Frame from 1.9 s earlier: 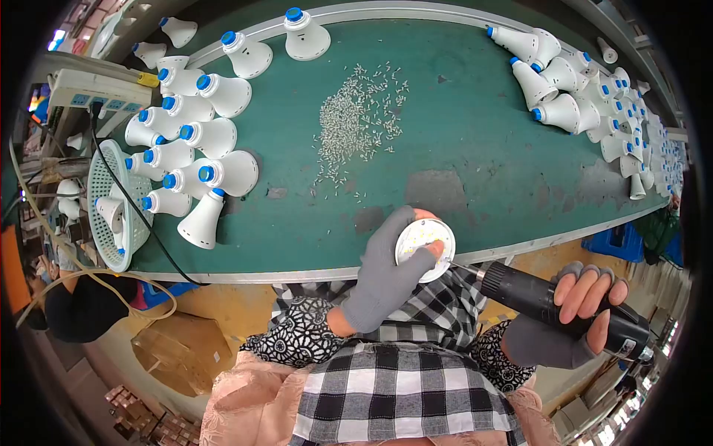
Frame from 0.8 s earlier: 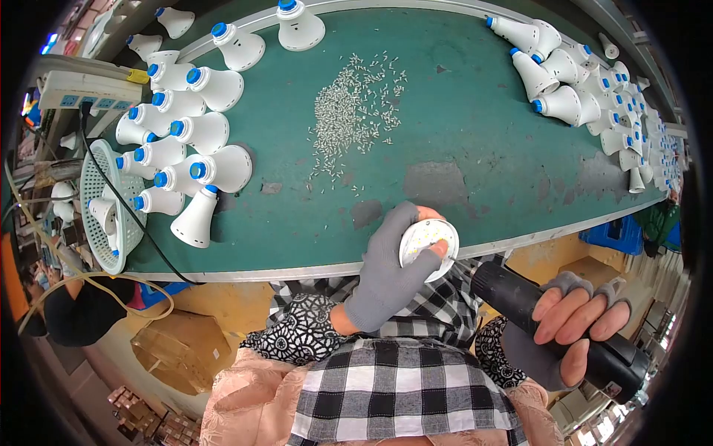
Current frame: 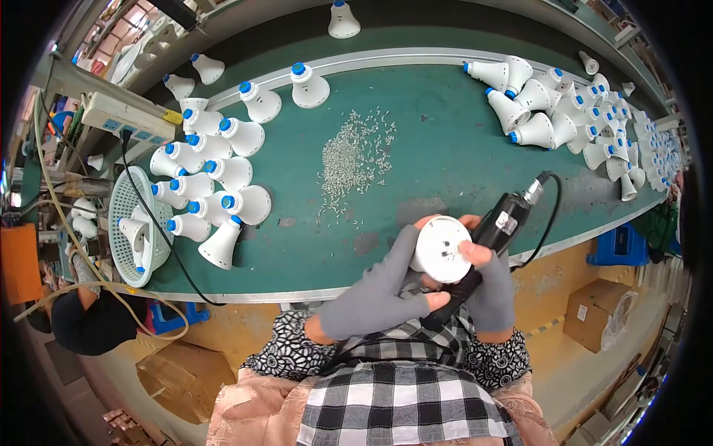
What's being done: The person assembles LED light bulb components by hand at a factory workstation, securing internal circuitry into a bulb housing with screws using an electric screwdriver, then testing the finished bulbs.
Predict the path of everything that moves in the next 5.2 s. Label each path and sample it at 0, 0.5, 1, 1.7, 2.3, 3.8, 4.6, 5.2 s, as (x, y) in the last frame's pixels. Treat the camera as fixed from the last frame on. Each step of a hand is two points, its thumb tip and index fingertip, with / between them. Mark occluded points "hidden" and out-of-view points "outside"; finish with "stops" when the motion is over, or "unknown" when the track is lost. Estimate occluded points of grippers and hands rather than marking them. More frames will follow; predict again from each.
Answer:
black electric screwdriver: (481, 254) (483, 241) (480, 241) (482, 236) (484, 233) (516, 226) (531, 214) (492, 236)
white LED bulb with blue cap: (442, 249) (461, 237) (454, 232) (446, 214) (448, 210) (452, 132) (457, 22) (457, 22)
white LED bulb with blue cap: (343, 20) (343, 20) (343, 20) (343, 20) (343, 20) (343, 20) (376, 20) (370, 236)
left hand: (441, 290)/(436, 219) (443, 267)/(447, 228) (443, 253)/(444, 214) (436, 228)/(429, 199) (432, 222)/(431, 201) (451, 148)/(439, 116) (365, 36)/(370, 14) (398, 262)/(376, 218)
right hand: (469, 240)/(460, 219) (495, 212)/(470, 201) (489, 219)/(463, 203) (474, 217)/(469, 203) (472, 222)/(476, 203) (518, 210)/(515, 183) (530, 208)/(520, 189) (483, 229)/(473, 198)

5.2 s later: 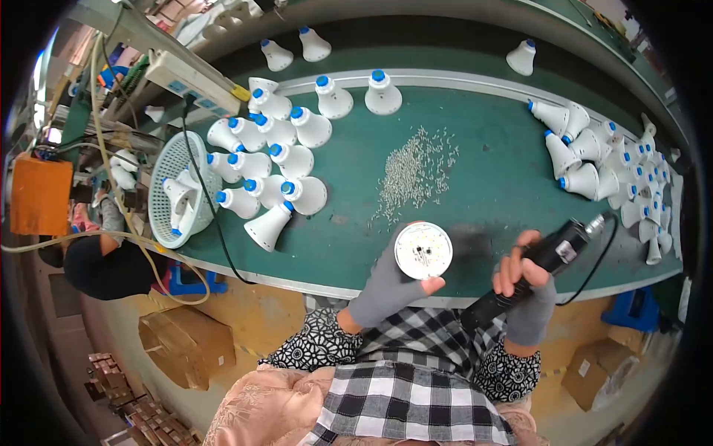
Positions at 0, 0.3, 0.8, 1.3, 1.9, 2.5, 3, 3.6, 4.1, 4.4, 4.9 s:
black electric screwdriver: (529, 273) (483, 282) (516, 275) (509, 214) (512, 217) (546, 261) (534, 309) (534, 309) (562, 314) (512, 247) (496, 239)
white LED bulb with blue cap: (423, 251) (428, 269) (424, 274) (409, 271) (403, 263) (398, 257) (413, 270) (421, 272) (425, 283) (411, 294) (398, 290)
left hand: (442, 280)/(429, 234) (445, 304)/(437, 242) (437, 279)/(443, 264) (426, 278)/(428, 260) (417, 270)/(417, 241) (399, 272)/(429, 240) (381, 271)/(433, 233) (393, 273)/(440, 235) (439, 295)/(450, 269) (428, 303)/(433, 282) (413, 303)/(421, 280)
right hand: (524, 265)/(520, 235) (463, 279)/(462, 251) (490, 284)/(491, 256) (531, 194)/(530, 190) (547, 194)/(539, 197) (595, 252)/(591, 240) (573, 338)/(586, 314) (567, 340)/(582, 315) (604, 333)/(612, 308) (537, 236)/(543, 220) (514, 220)/(518, 212)

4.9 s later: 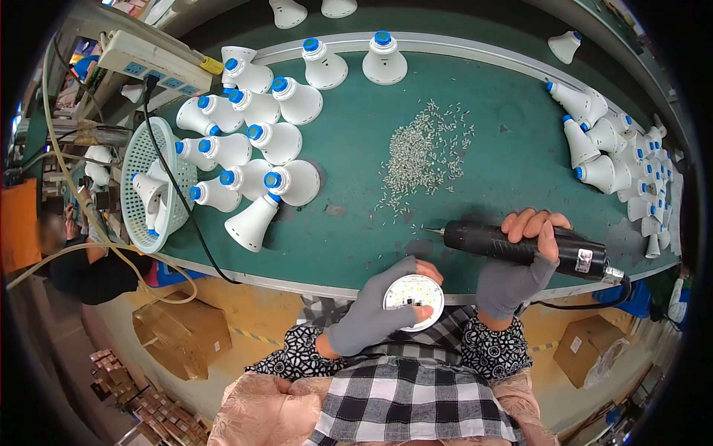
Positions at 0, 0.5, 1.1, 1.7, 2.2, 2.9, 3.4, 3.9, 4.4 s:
black electric screwdriver: (526, 246) (558, 272) (562, 283) (573, 296) (576, 319) (581, 319) (578, 310) (573, 331) (569, 348)
white LED bulb with blue cap: (413, 302) (429, 303) (432, 308) (438, 309) (439, 312) (447, 287) stops
left hand: (430, 315)/(436, 286) (436, 310)/(458, 285) (433, 316)/(465, 283) (441, 317)/(466, 289) (442, 319)/(465, 293) (461, 296)/(464, 267) stops
right hand: (547, 228)/(551, 217) (604, 252)/(598, 242) (606, 267)/(604, 254) (614, 288)/(614, 268) (593, 340)/(612, 304) (619, 326)/(622, 306) (615, 312)/(621, 292) (608, 345)/(617, 322) (594, 373)/(610, 349)

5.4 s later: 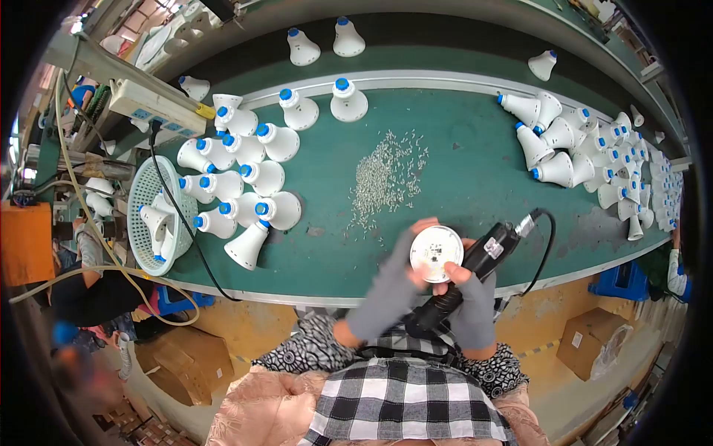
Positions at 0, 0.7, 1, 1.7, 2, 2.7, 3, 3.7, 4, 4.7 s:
black electric screwdriver: (466, 277) (469, 219) (454, 214) (509, 242) (517, 249) (528, 262) (531, 266) (537, 302) (530, 303) (523, 307)
white LED bulb with blue cap: (436, 254) (377, 291) (378, 292) (387, 285) (393, 289) (397, 299) (402, 298) (412, 278) stops
left hand: (431, 252)/(435, 226) (396, 298)/(392, 274) (396, 298)/(392, 275) (396, 293)/(404, 259) (397, 293)/(411, 263) (400, 308)/(422, 277) (410, 307)/(427, 281) (425, 284)/(423, 261) stops
right hand: (451, 265)/(456, 245) (479, 194)/(485, 186) (460, 193)/(468, 183) (554, 216)/(545, 212) (559, 224)/(551, 218) (561, 261)/(564, 234) (557, 277)/(567, 239) (568, 306)/(581, 284) (558, 304)/(569, 288) (538, 312)/(559, 297)

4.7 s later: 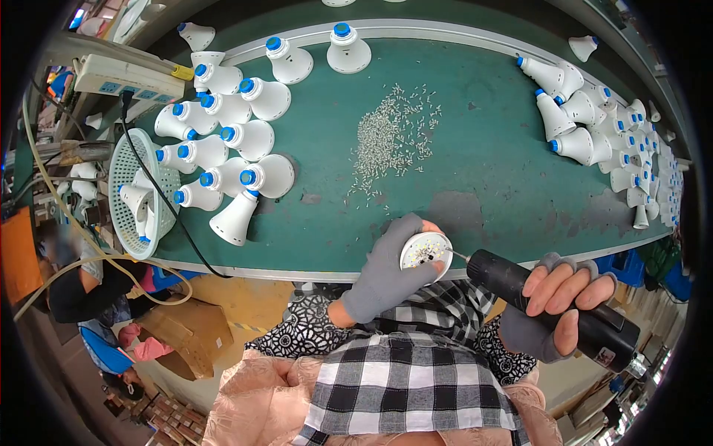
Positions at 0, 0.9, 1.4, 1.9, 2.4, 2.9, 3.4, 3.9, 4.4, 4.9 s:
black electric screwdriver: (553, 308) (480, 246) (494, 203) (493, 200) (542, 229) (543, 238) (555, 255) (575, 278) (562, 302) (557, 300)
white LED bulb with blue cap: (426, 256) (435, 228) (372, 275) (364, 271) (395, 272) (400, 278) (403, 286) (432, 249) stops
left hand: (438, 267)/(435, 237) (450, 239)/(447, 209) (399, 286)/(394, 254) (390, 282)/(386, 248) (405, 272)/(420, 247) (411, 285)/(428, 252) (410, 294)/(434, 267) (444, 259)/(441, 228) unknown
right hand: (570, 319)/(588, 299) (454, 241)/(462, 209) (509, 180)/(518, 162) (516, 171)/(517, 163) (585, 204)/(579, 196) (589, 214)/(583, 201) (587, 274)/(597, 230) (620, 283)/(624, 258) (589, 311)/(608, 291) (580, 308)/(602, 287)

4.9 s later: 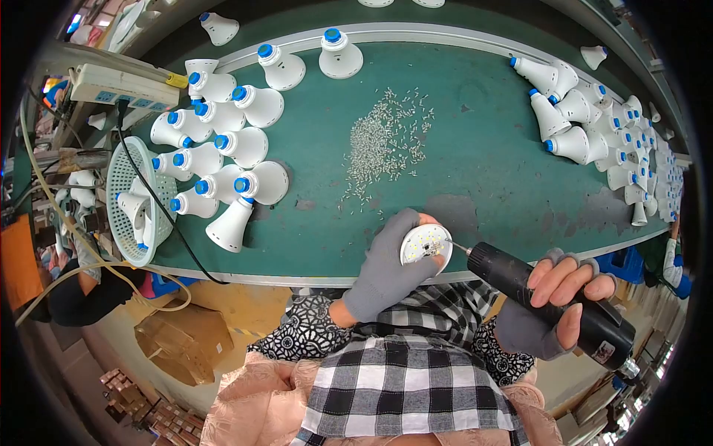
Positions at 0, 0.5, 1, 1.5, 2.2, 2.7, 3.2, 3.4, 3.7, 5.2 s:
black electric screwdriver: (551, 303) (549, 311) (556, 237) (547, 234) (543, 232) stops
white LED bulb with blue cap: (426, 250) (427, 250) (505, 125) (537, 49) (549, 6) stops
white LED bulb with blue cap: (375, 2) (375, 2) (375, 2) (375, 2) (341, 40) hidden hidden hidden hidden (306, 50)
white LED bulb with blue cap: (428, 2) (428, 2) (428, 2) (428, 2) (428, 2) outside (358, 45) (355, 47) (352, 50) (344, 65)
white LED bulb with blue cap: (219, 29) (219, 29) (219, 29) (219, 29) (219, 29) (219, 29) (219, 29) (219, 29) (219, 29) (250, 17)
left hand: (439, 259)/(433, 232) (440, 260)/(433, 231) (497, 163)/(484, 119) (542, 39)/(549, 16) (349, 29)/(369, 19) outside (353, 42)/(369, 28) (349, 45)/(363, 29) (348, 47)/(363, 30) (245, 27)/(242, 21)
right hand: (575, 311)/(598, 289) (554, 319)/(582, 299) (578, 219)/(573, 207) (554, 225)/(549, 213) (552, 222)/(549, 211) stops

